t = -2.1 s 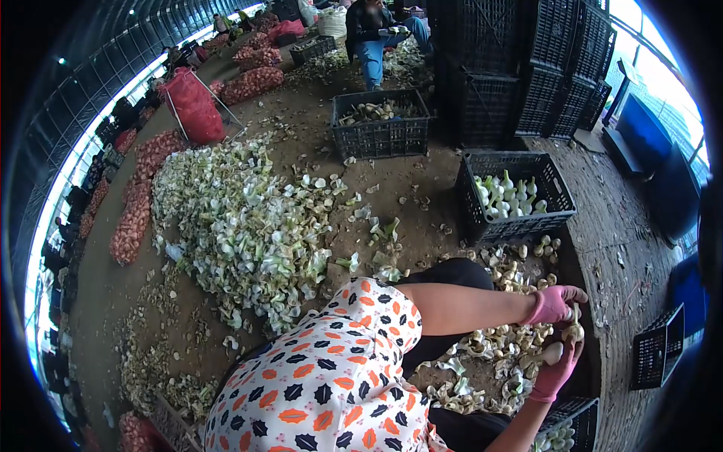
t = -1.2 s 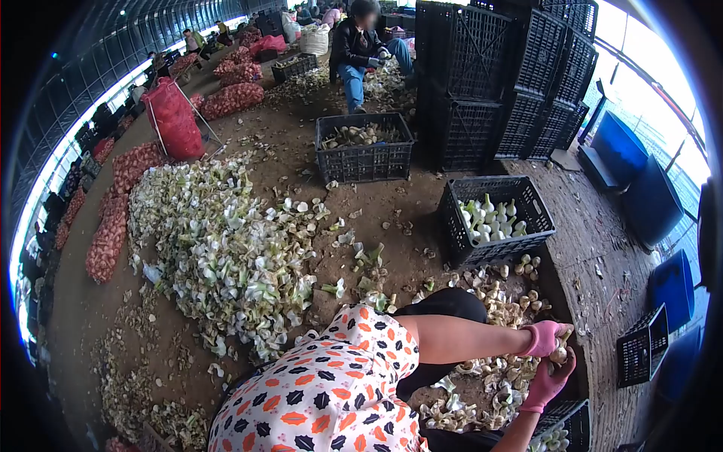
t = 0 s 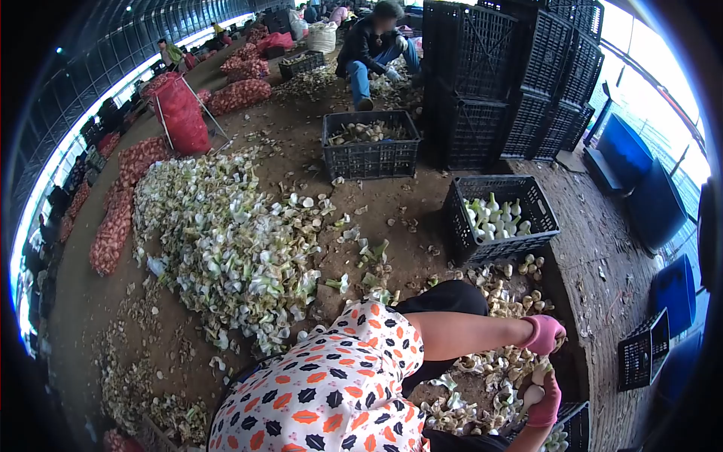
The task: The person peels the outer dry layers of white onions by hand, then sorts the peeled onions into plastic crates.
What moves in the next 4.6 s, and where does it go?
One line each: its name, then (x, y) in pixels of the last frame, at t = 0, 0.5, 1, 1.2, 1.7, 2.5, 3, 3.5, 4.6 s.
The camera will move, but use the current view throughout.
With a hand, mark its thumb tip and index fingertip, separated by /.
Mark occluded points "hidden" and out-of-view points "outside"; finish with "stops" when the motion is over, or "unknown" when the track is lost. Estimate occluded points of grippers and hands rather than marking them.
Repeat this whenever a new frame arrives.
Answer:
white onion with green stem: (542, 373) (519, 374) (554, 366) (554, 361) (566, 352) (559, 373) (595, 429) hidden hidden
peeled white onion: (533, 395) (514, 398) (536, 383) (539, 383) (547, 383) hidden hidden hidden hidden
left hand: (549, 349)/(553, 348) (554, 331)/(560, 335) (527, 351)/(548, 343) (540, 365)/(554, 351) (557, 349)/(568, 343) (557, 356)/(558, 350) (563, 285)/(569, 281) (562, 308)/(577, 295) (568, 342)/(577, 336)
right hand: (557, 370)/(539, 369) (525, 374)/(514, 369) (566, 367)/(558, 359) (561, 365)/(557, 354) (566, 368)/(559, 364) (588, 374)/(582, 359) (601, 426)/(602, 425) (498, 382)/(504, 383) (564, 363)/(569, 349)

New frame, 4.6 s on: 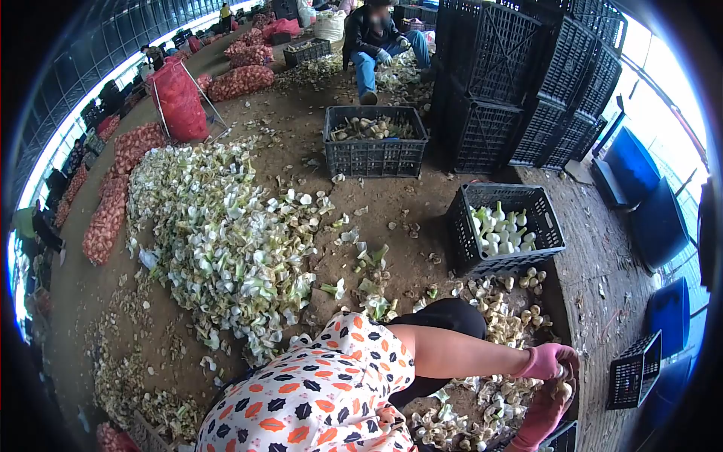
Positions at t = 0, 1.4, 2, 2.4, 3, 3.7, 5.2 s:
white onion with green stem: (561, 390) (553, 386) (562, 392) (552, 404) (538, 408) (541, 417) (557, 386)
left hand: (566, 375)/(576, 369) (553, 373)/(561, 366) (552, 386)/(563, 379) (545, 400)/(554, 398) (546, 378)/(549, 375) (536, 365)/(544, 351) (548, 385)/(555, 377)
right hand: (559, 395)/(566, 380) (544, 385)/(567, 386) (568, 398)/(563, 384) (568, 399)/(566, 384) (556, 397)/(559, 373) (534, 406)/(566, 403) (557, 396)/(568, 386)

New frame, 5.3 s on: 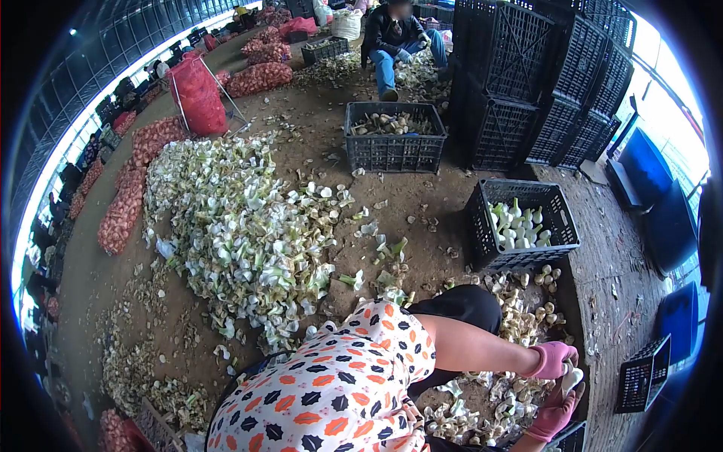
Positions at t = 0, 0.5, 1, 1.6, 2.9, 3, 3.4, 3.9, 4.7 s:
white onion with green stem: (572, 379) (578, 363) (579, 367) (571, 375) hidden hidden hidden hidden hidden
left hand: (565, 371)/(570, 365) (574, 350)/(575, 347) (572, 352)/(576, 350) (560, 376)/(569, 362) (576, 280)/(582, 270) (578, 283)/(583, 276) (467, 418)/(475, 418) (501, 391)/(517, 393) (504, 384)/(519, 382)
right hand: (572, 393)/(582, 381) (576, 399)/(581, 386) (561, 384)/(559, 382) (565, 388)/(564, 382) outside (545, 429)/(558, 428) (498, 340)/(513, 340) (530, 361)/(531, 358) (502, 327)/(512, 322)

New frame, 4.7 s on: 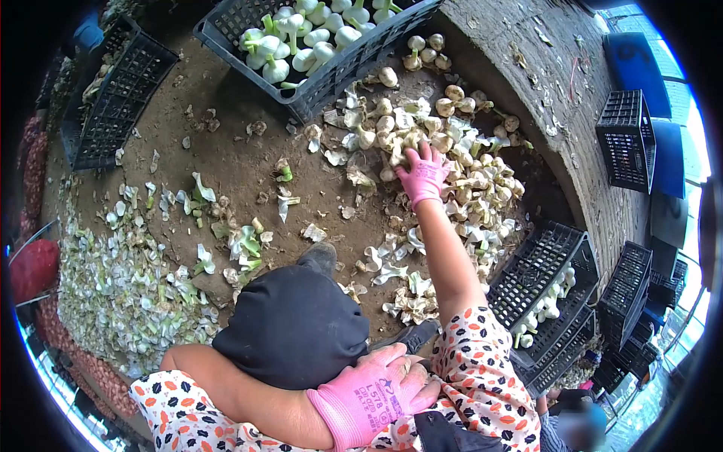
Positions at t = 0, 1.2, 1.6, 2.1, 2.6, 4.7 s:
left hand: (408, 405)/(439, 379) (398, 404)/(434, 388) (414, 418)/(446, 400) (413, 420)/(441, 412) (420, 414)/(449, 401) (388, 357)/(399, 340)
right hand: (399, 168)/(411, 150) (499, 173)/(491, 166) (435, 246)/(443, 226) (336, 331)/(336, 314) (476, 229)/(484, 235) (463, 139)/(472, 125)

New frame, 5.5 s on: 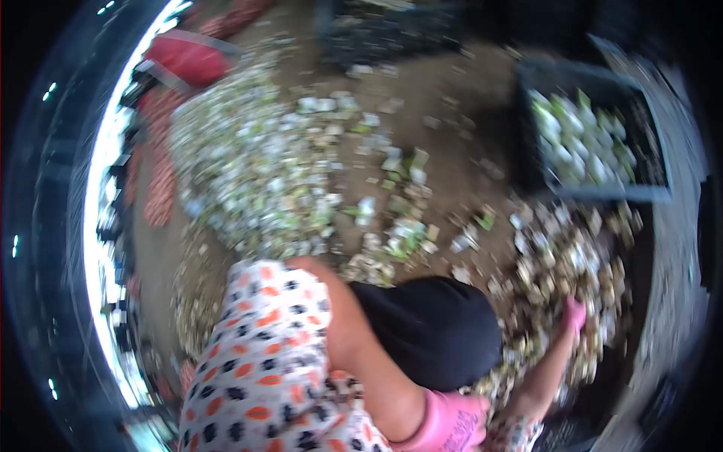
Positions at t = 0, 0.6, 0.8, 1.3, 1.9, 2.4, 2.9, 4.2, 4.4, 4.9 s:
left hand: (447, 426)/(462, 424) (452, 447)/outside outside outside outside outside outside outside outside outside
right hand: (566, 292)/(570, 297) (514, 334)/(528, 324) (549, 330)/(559, 335) (542, 363)/(546, 372) (570, 356)/(580, 363) (558, 394)/(564, 391) (426, 342)/(443, 331) (464, 378)/(480, 378) (476, 382)/(483, 385) (539, 326)/(544, 304)

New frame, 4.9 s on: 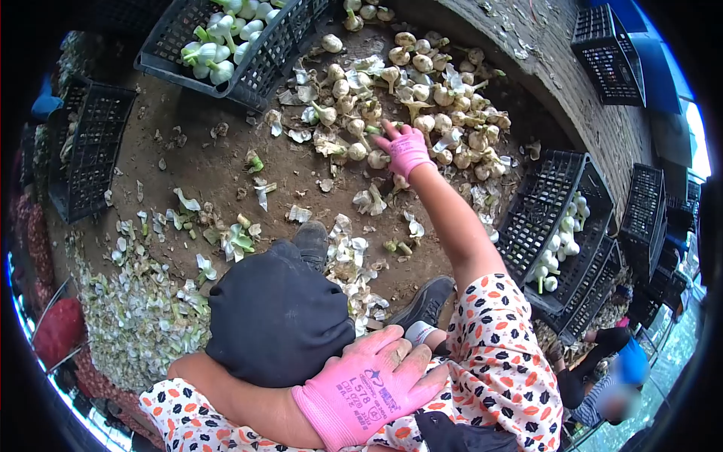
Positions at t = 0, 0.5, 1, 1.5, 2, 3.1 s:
left hand: (408, 389)/(442, 369) (404, 391)/(439, 370) (408, 403)/(436, 385) (402, 391)/(436, 374) (384, 360)/(420, 333) (420, 334)/(450, 288)
right hand: (398, 156)/(377, 140) (435, 208)/(435, 195) (371, 278)/(372, 260) (309, 203)/(302, 176) (403, 82)/(399, 72) (373, 321)/(352, 303)

